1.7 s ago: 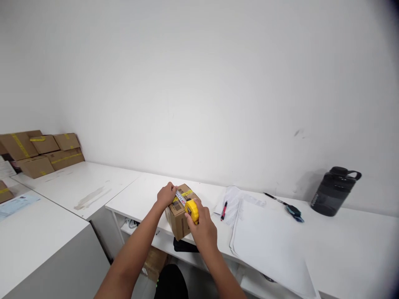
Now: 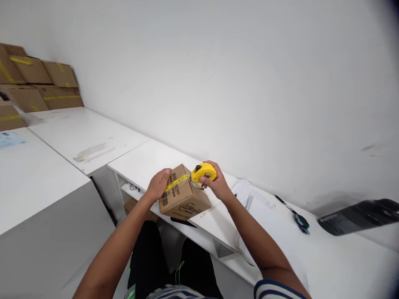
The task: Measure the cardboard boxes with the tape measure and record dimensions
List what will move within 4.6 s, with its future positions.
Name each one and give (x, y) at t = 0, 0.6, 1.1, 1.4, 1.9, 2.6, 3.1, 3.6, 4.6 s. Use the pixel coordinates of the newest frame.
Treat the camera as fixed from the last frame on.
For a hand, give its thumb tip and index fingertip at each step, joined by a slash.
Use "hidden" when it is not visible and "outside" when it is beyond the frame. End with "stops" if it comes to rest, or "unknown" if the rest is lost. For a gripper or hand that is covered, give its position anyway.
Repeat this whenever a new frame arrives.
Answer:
small cardboard box with yellow tape: (183, 194) (197, 203) (199, 196) (206, 193) (212, 190) (207, 195) (208, 183) stops
yellow tape measure: (204, 173) (184, 180) (228, 186) (241, 192) (249, 197) (203, 172) (245, 235) (233, 224) (231, 214)
red and black pen: (236, 202) (236, 202) (236, 202) (236, 202) (236, 202) (236, 202) (236, 202) (237, 197) (272, 218)
left hand: (169, 172)/(176, 174) (184, 191)/(177, 179) (185, 185)/(180, 174) (194, 179)/(191, 170) (204, 177)/(199, 168) (197, 176)/(198, 171) (218, 215)/(213, 201) (235, 229)/(230, 220) (234, 219)/(229, 208)
right hand: (202, 176)/(204, 162) (182, 187)/(180, 172) (225, 194)/(225, 180) (237, 198)/(240, 185) (245, 202)/(249, 192) (201, 177)/(205, 172) (242, 239)/(234, 220) (244, 192)/(246, 185) (263, 203)/(255, 208)

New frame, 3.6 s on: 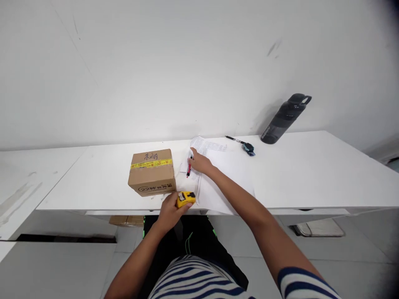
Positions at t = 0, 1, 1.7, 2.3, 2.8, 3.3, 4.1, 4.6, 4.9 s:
yellow tape measure: (186, 199) (183, 190) (183, 190) (182, 190) (183, 190) (183, 191) (166, 201) (176, 152) (173, 154)
red and black pen: (190, 168) (220, 170) (218, 170) (218, 169) (219, 169) (221, 169) (190, 171) stops
left hand: (188, 204)/(184, 197) (187, 194)/(181, 186) (186, 195)/(181, 186) (186, 195)/(180, 185) (186, 195)/(179, 185) (186, 196)/(179, 185) (154, 212)/(155, 194) (122, 171)/(116, 179) (132, 170)/(129, 180)
right hand: (190, 161)/(192, 152) (208, 162)/(205, 169) (206, 165)/(208, 174) (207, 167)/(209, 174) (208, 166)/(210, 174) (209, 166)/(211, 175) (160, 210)/(163, 185) (173, 160)/(171, 144) (171, 161)/(168, 149)

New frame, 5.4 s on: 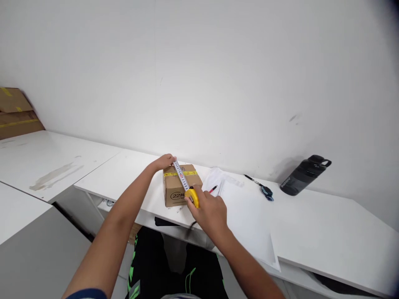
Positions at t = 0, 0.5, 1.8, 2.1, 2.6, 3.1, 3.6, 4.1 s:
small cardboard box with yellow tape: (180, 184) (180, 184) (166, 197) (168, 195) (165, 195) (164, 194) (165, 184) (166, 179)
yellow tape measure: (193, 197) (190, 188) (155, 179) (191, 189) (193, 192) (194, 193) (222, 209) (198, 219)
left hand: (178, 158)/(175, 164) (181, 161)/(179, 166) (148, 190)/(146, 179) (149, 187)/(150, 178) (148, 184)/(149, 176) (149, 185)/(150, 177) (154, 179)/(147, 173) (199, 213)/(199, 212)
right hand: (189, 197)/(195, 187) (187, 188)/(191, 178) (152, 182)/(150, 176) (187, 190)/(186, 185) (189, 192)/(187, 187) (191, 196)/(190, 188) (226, 201)/(226, 198) (209, 216)/(202, 204)

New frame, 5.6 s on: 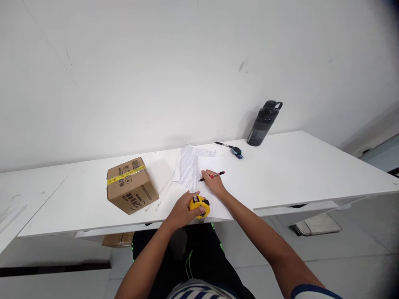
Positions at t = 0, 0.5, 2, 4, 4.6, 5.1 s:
yellow tape measure: (199, 207) (200, 204) (195, 197) (191, 199) (191, 199) (194, 193)
red and black pen: (213, 176) (209, 177) (212, 176) (215, 178) (220, 177) (201, 170)
left hand: (204, 209)/(202, 196) (202, 203)/(199, 199) (196, 193)/(193, 189) unknown
right hand: (202, 171)/(205, 180) (200, 173)/(209, 180) (204, 172)/(208, 180) (207, 169)/(207, 178) (209, 170)/(206, 173) (208, 170)/(208, 165)

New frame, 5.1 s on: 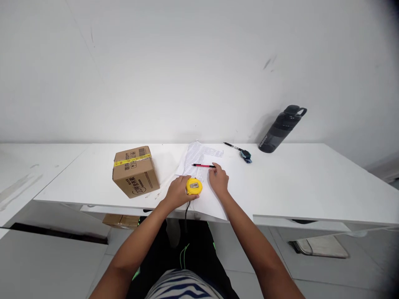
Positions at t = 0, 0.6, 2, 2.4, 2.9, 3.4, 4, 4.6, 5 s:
small cardboard box with yellow tape: (135, 171) (135, 171) (135, 171) (135, 171) (128, 184) (117, 185) (115, 200) (142, 190) (145, 182)
yellow tape measure: (194, 187) (156, 185) (142, 186) (138, 180) (145, 178) (126, 170) (79, 187) (114, 173) (148, 168)
red and black pen: (204, 166) (199, 176) stops
left hand: (197, 196)/(193, 176) (139, 185)/(144, 178) (121, 136)/(124, 146) (134, 152)/(132, 158) (133, 158)/(139, 161) (107, 200)/(93, 177) (85, 214)/(94, 192) (114, 185)/(118, 175) (118, 182)/(122, 173)
right hand: (212, 168)/(212, 163) (159, 193)/(159, 171) (127, 194)/(122, 181) (127, 187)/(123, 176) (142, 182)/(148, 163) (117, 169)/(127, 155) (77, 192)/(70, 178) (112, 178)/(106, 165) (143, 175)/(141, 160)

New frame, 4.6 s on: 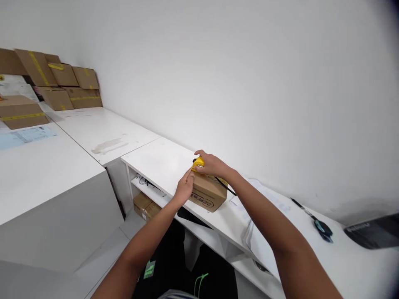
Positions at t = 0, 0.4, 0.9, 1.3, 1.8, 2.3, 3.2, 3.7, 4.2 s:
small cardboard box with yellow tape: (207, 190) (211, 185) (212, 183) (211, 183) (211, 189) (207, 175) stops
yellow tape measure: (198, 164) (229, 176) (251, 184) (238, 176) (206, 162) (270, 221) (254, 196) stops
red and black pen: (272, 211) (272, 211) (272, 211) (272, 211) (272, 211) (272, 211) (275, 198) (282, 221) (278, 220)
left hand: (192, 174)/(194, 167) (195, 172)/(197, 167) (195, 171)/(199, 165) (195, 172)/(198, 166) (196, 172)/(196, 166) (221, 194)/(215, 179) (261, 201)/(253, 196) (260, 205)/(249, 194) (261, 202)/(249, 193)
right hand: (197, 168)/(194, 155) (226, 180)/(225, 166) (249, 189)/(247, 175) (237, 180)/(234, 164) (203, 163)/(202, 155) (288, 213)/(282, 206) (282, 203)/(278, 205) (275, 207)/(269, 215) (269, 207)/(266, 215)

